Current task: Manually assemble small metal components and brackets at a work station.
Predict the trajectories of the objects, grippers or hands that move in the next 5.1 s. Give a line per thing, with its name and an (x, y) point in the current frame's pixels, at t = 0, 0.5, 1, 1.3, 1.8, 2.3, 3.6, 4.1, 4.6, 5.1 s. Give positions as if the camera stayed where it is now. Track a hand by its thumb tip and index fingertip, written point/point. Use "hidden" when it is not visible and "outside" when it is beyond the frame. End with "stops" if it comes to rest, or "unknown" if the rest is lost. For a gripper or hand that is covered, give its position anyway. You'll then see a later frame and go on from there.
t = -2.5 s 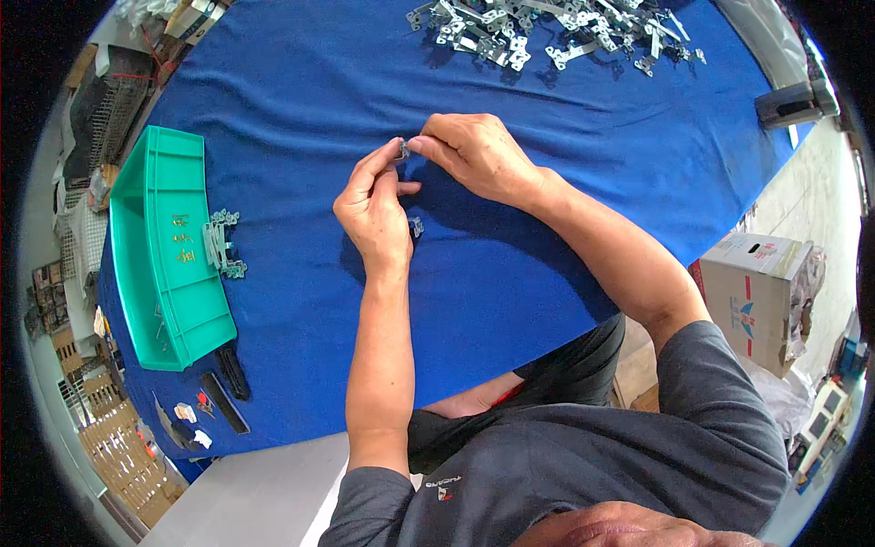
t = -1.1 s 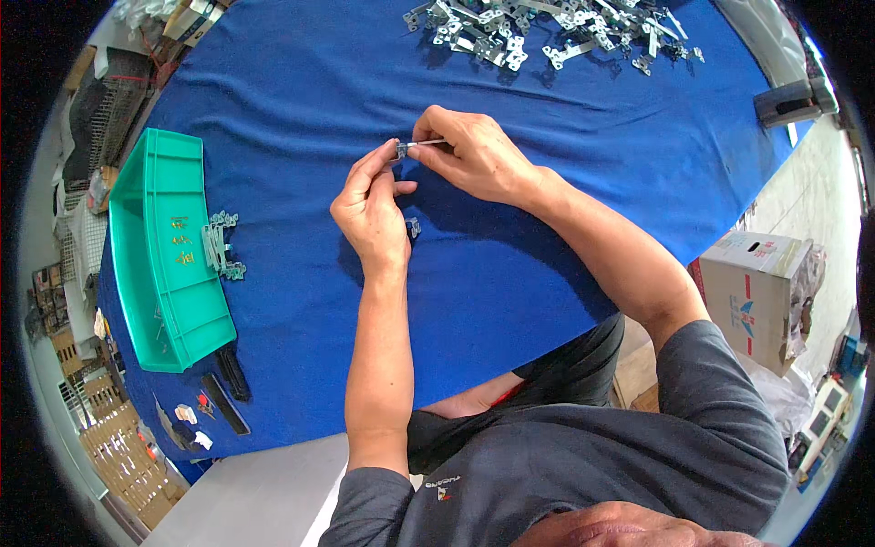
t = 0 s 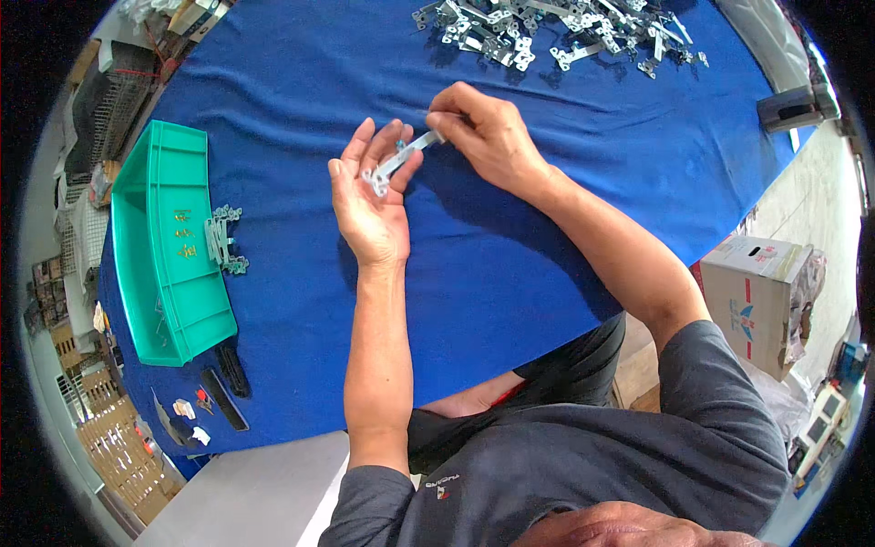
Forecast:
silver metal hinge bracket: (401, 156) (392, 160) (393, 183) (405, 184) stops
thin metal pin tool: (444, 115) (419, 139) (428, 130) (430, 132) (430, 138) (425, 140) (432, 136) (421, 139) (435, 139) (418, 141)
left hand: (333, 158)/(367, 124) (352, 159)/(338, 137) (360, 152)/(350, 131) (388, 146)/(381, 122) (400, 150)/(392, 132) (405, 154)/(396, 134) stops
right hand: (433, 124)/(435, 119) (421, 146)/(430, 137) (424, 137)/(429, 130) (428, 140)/(429, 130) (427, 145)/(431, 138) (424, 148)/(433, 137) (427, 143)/(431, 133) (425, 141)/(439, 138) stops

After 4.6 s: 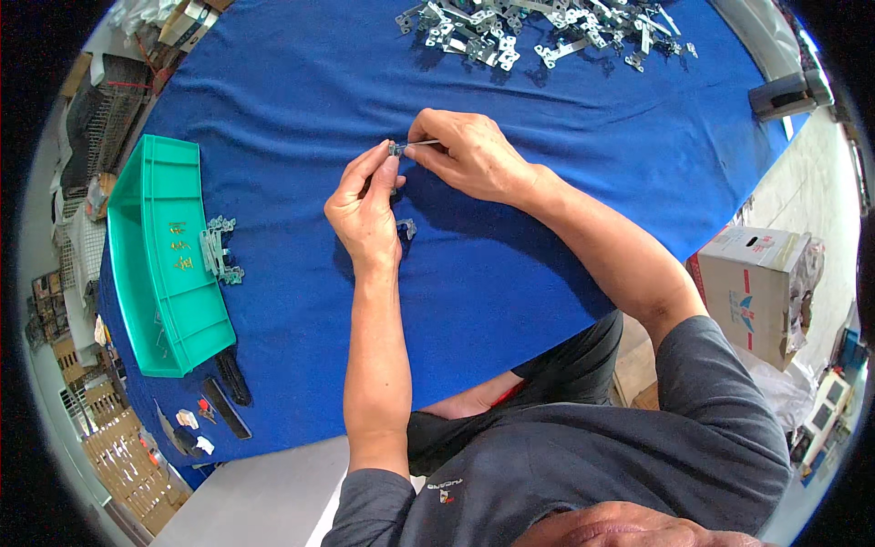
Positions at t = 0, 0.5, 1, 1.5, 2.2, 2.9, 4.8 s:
thin metal pin tool: (421, 144) (405, 146) (413, 145) (420, 144) (419, 141) (402, 144) (420, 140)

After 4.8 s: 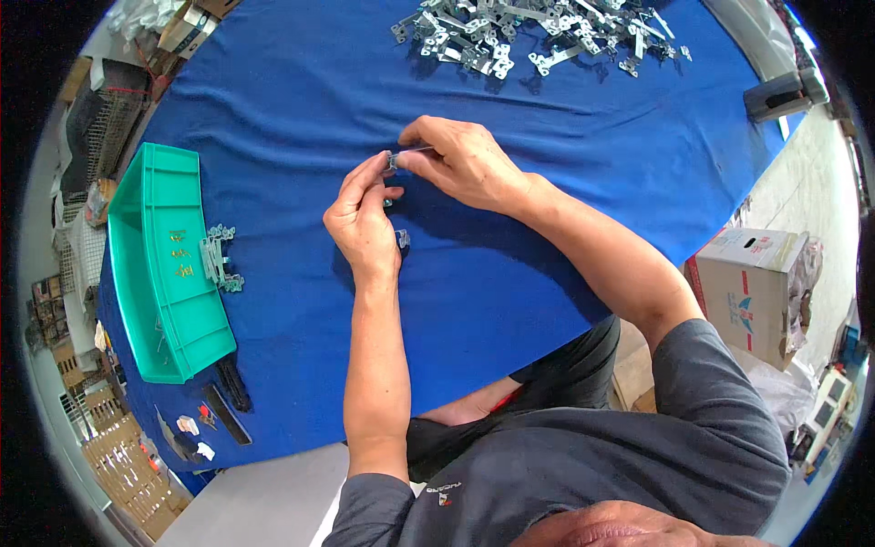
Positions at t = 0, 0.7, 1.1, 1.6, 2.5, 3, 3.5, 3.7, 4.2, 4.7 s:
silver metal hinge bracket: (392, 202) (393, 202) (395, 203) (397, 203) (387, 204) (282, 220) (217, 248) (221, 262) stops
thin metal pin tool: (416, 149) (414, 152) (408, 154) (402, 154) (417, 149) (427, 130) (431, 119) (430, 120) (433, 110) (459, 153)
left hand: (378, 177)/(384, 152) (380, 177)/(385, 152) (382, 175)/(389, 151) (385, 174)/(389, 150) (373, 176)/(379, 152) (292, 184)/(300, 163) (253, 232)/(247, 216) (260, 260)/(251, 245) (226, 405)/(210, 406) (224, 389)/(205, 392)
right hand: (408, 159)/(416, 149) (405, 160)/(420, 155) (405, 158)/(423, 157) (407, 161)/(423, 156) (406, 154)/(415, 144) (416, 135)/(426, 128) (416, 127)/(425, 121) (413, 127)/(423, 120) (412, 118)/(420, 110) (459, 159)/(472, 149)

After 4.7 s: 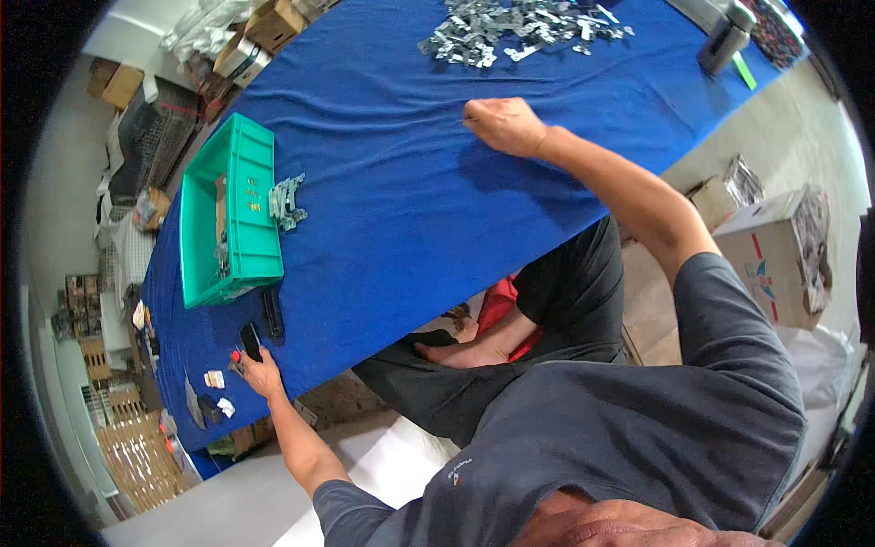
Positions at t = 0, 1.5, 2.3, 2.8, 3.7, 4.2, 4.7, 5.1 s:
thin metal pin tool: (468, 119) (600, 89) (456, 53) (432, 112) (441, 117) (430, 128) (416, 130) (411, 132)
silver metal hinge bracket: (529, 49) (525, 53) (434, 138) (409, 143) (413, 152) (415, 148) (416, 152) (410, 157)
left hand: (260, 348)/(240, 351) (517, 70)/(515, 67) (440, 118)/(409, 121) (411, 133)/(405, 111) (417, 131)/(417, 126) (404, 141)/(402, 133) (401, 144)/(395, 136) (391, 146)/(386, 138)
right hand: (468, 122)/(477, 117) (601, 92)/(611, 93) (455, 57)/(461, 58) (427, 111)/(428, 106) (435, 121)/(434, 116) (429, 131)/(433, 125) (421, 136)/(427, 130) (410, 139)/(419, 134)

